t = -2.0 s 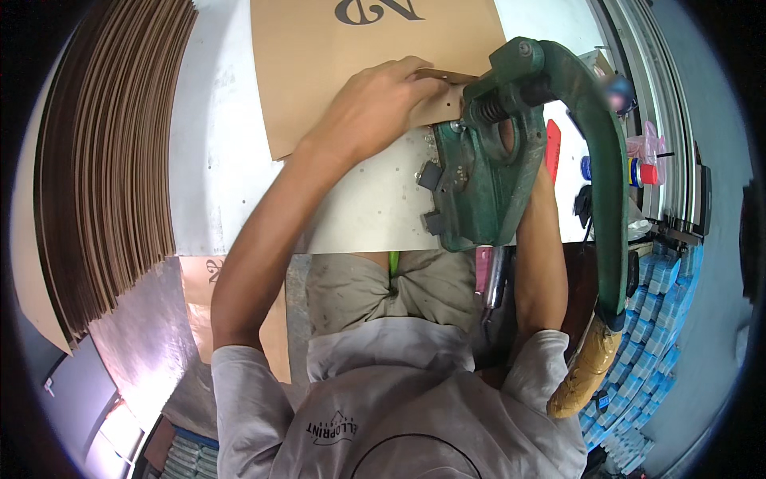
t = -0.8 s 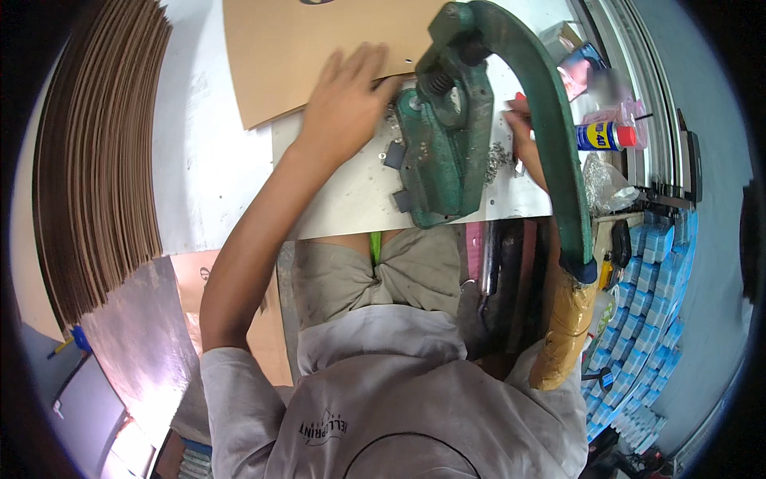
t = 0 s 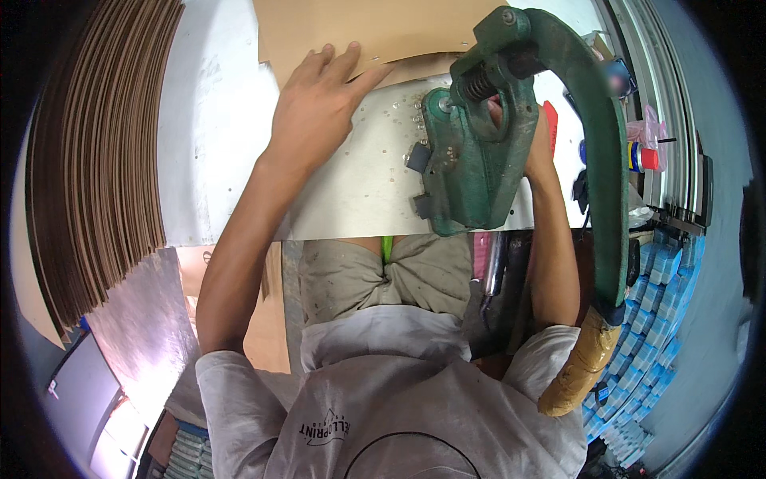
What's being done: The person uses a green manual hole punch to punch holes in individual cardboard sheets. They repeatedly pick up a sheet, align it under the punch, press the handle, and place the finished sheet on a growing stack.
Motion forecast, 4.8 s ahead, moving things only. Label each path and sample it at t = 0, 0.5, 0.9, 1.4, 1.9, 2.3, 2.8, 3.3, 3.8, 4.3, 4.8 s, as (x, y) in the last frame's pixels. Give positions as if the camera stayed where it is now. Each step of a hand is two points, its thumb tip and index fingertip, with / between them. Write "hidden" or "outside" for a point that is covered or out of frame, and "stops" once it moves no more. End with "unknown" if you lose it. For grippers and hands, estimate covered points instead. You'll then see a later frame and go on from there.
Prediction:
brown printed cardboard sheet: (377, 22) (414, 24) (427, 32) (412, 42) outside hidden hidden hidden hidden hidden hidden
green punch lever with taped grip: (608, 162) (608, 162) (608, 162) (585, 155) (602, 141) stops
left hand: (338, 94)/(381, 62) (394, 89)/(417, 68) (435, 110)/(433, 87) (435, 116)/(431, 98) (358, 36)/(369, 21) unknown
right hand: (480, 109)/(483, 94) (493, 86)/(479, 86) (490, 106)/(485, 106) (539, 288)/(541, 204) (668, 211)/(641, 147) (546, 167)/(543, 159) (503, 130)/(499, 115) (496, 144)/(492, 126) (510, 139)/(508, 129) (494, 136)/(494, 130) (469, 110)/(464, 97)

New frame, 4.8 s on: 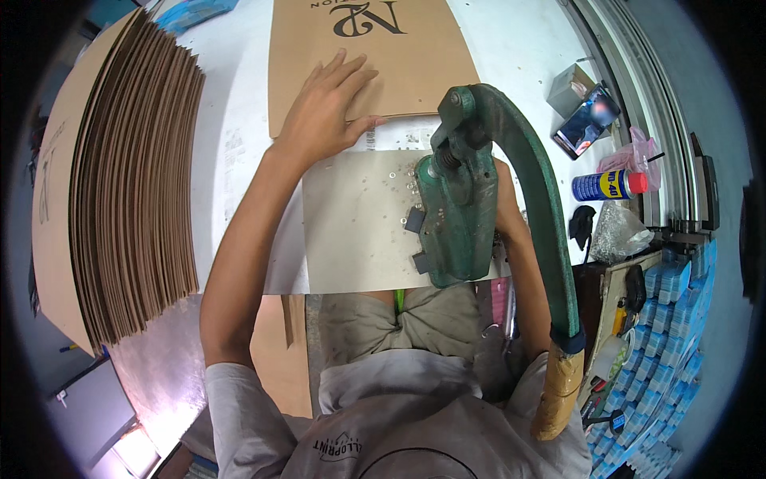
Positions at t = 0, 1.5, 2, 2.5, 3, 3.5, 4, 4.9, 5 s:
brown printed cardboard sheet: (365, 42) (366, 105) (357, 112) (360, 100) (351, 81) (376, 85) (410, 88) (406, 91) (394, 85)
green punch lever with taped grip: (545, 204) (545, 204) (516, 190) (561, 206) (561, 206) (561, 206) (561, 206) (531, 215) (561, 201)
left hand: (374, 112)/(370, 74) (433, 176)/(425, 163) (431, 178)/(426, 159) (401, 176)/(414, 155) (321, 159)/(348, 133) (339, 150)/(365, 125) (392, 157)/(409, 137) (408, 167)/(411, 148) (376, 133)/(385, 123)
right hand: (455, 169)/(451, 157) (468, 162)/(461, 166) (434, 333)/(429, 260) (520, 191)/(520, 183) (503, 179)/(505, 172) (445, 187)/(447, 158) (471, 148)/(461, 151) (537, 424)/(521, 289) (643, 318)/(632, 202)

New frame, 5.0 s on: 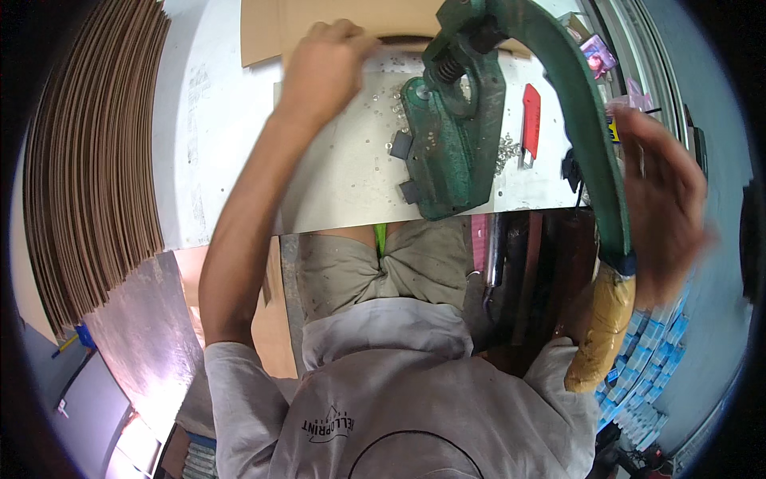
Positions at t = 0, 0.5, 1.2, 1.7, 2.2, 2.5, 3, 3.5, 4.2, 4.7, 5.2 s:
brown printed cardboard sheet: (383, 17) (272, 8) (340, 12) (338, 22) (351, 44) (347, 44) (338, 15) (347, 19) (401, 29) (388, 27) hidden
green punch lever with taped grip: (592, 132) (592, 132) (592, 132) (592, 132) (592, 132) (539, 91) (585, 128) (585, 128) (585, 128) (551, 111) (572, 105)
left hand: (364, 55)/(375, 45) (343, 10)/(332, 14) (324, 50)/(330, 29) (377, 50)/(398, 42) (427, 100)/(417, 86) (419, 107)/(416, 86) (351, 84)/(374, 57) (318, 86)/(359, 54) (424, 106)/(418, 88) (411, 102)/(414, 86) unknown
right hand: (679, 253)/(662, 130) (476, 137)/(481, 122) (446, 108)/(448, 81) (467, 68)/(454, 67) (564, 90)/(557, 75) (449, 296)/(431, 210) (490, 83)/(494, 74) (439, 108)/(441, 82) (507, 97)/(505, 92) (502, 333)/(475, 214) (477, 122)/(478, 103)

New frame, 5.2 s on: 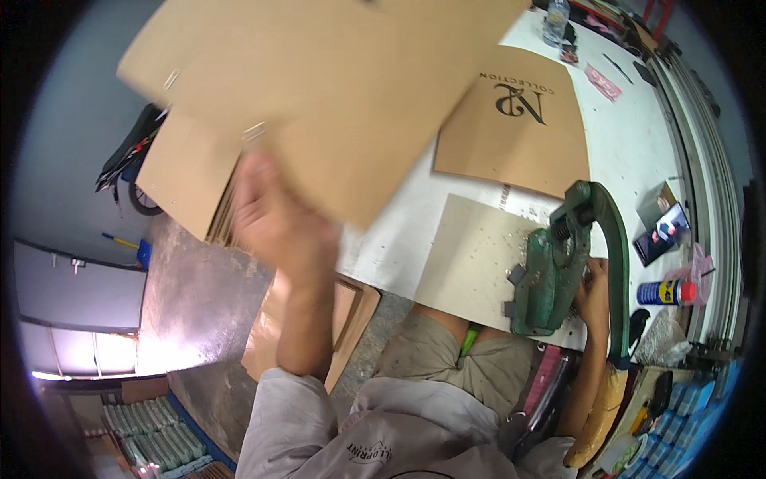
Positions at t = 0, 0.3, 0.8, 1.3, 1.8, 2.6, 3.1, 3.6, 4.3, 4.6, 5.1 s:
brown printed cardboard sheet: (329, 78) (205, 89) (255, 136) stops
brown printed cardboard sheet: (517, 120) (517, 120) (517, 120) (519, 127) (510, 162) (498, 178) (503, 168) (507, 169) (541, 187) (538, 185) (539, 176)
left hand: (258, 157)/(271, 138) (145, 216)/(152, 197) (187, 264)/(186, 261) (523, 185)/(524, 160) (515, 216)/(532, 209) (538, 252)/(539, 233) (528, 233)/(539, 222) (462, 221)/(498, 208) (537, 247)/(538, 232) (544, 249)/(544, 231) (531, 244)/(536, 230)
right hand: (578, 272)/(583, 257) (576, 272)/(580, 264) (584, 263)/(583, 262) (560, 251)/(561, 243) (577, 234)/(568, 225) (650, 305)/(653, 275) (637, 290)/(638, 268) (564, 255)/(566, 243) (578, 250)/(571, 252) (655, 332)/(661, 290) (691, 360)/(681, 288)

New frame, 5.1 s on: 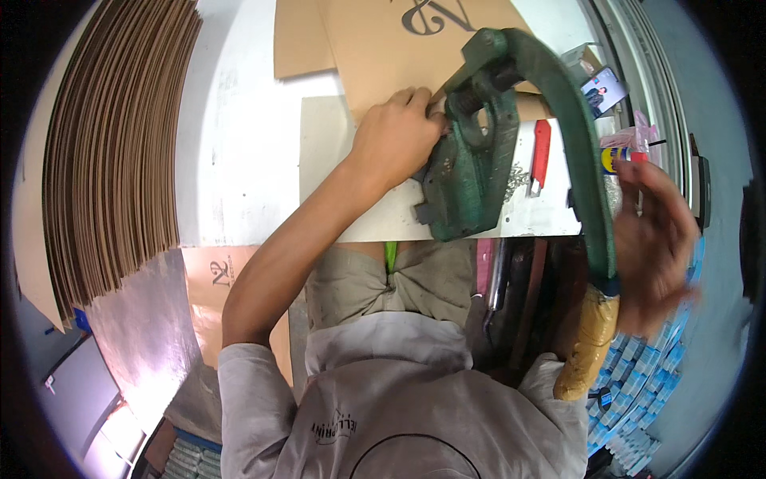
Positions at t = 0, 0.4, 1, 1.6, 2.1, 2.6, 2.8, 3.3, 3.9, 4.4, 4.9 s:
brown printed cardboard sheet: (419, 46) outside (368, 20) (361, 31) (374, 56) (369, 56) (363, 35) (371, 28) (407, 29) (423, 47) (431, 50)
green punch lever with taped grip: (584, 153) (584, 153) (584, 153) (584, 153) (584, 153) (556, 136) (584, 152) (584, 152) (584, 152) (584, 152) (586, 161)
left hand: (425, 128)/(428, 110) (343, 22)/(357, 4) (380, 96)/(370, 100) (376, 85)/(397, 73) (442, 134)/(438, 114) (422, 135)/(435, 110) (407, 109)/(426, 86) (343, 112)/(381, 80) (386, 105)/(416, 84) (443, 133)/(444, 115) (434, 129)/(441, 118)
right hand: (687, 278)/(663, 180) (491, 157)/(488, 145) (496, 148)/(490, 144) (483, 107)/(472, 99) (506, 142)/(499, 143) (504, 371)/(493, 277) (577, 146)/(569, 132) (493, 158)/(495, 141) (480, 109)/(471, 104) (537, 130)/(533, 124) (544, 335)/(526, 291)

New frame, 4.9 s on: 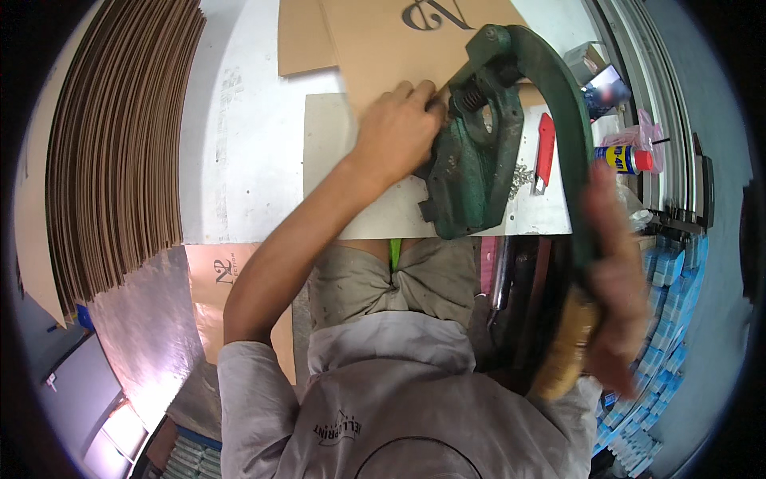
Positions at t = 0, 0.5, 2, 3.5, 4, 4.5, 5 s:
brown printed cardboard sheet: (419, 46) (96, 91) hidden hidden hidden hidden hidden
brown printed cardboard sheet: (304, 38) (304, 38) (364, 2) (368, 11) (367, 48) (363, 50) (354, 57)
green punch lever with taped grip: (578, 150) (571, 135) stops
right hand: (544, 326)/(523, 282) (501, 156)/(496, 145) (473, 109)/(473, 101) (490, 92)/(475, 91) (480, 118)/(474, 115) (473, 118)/(468, 120) (583, 110)/(567, 105)

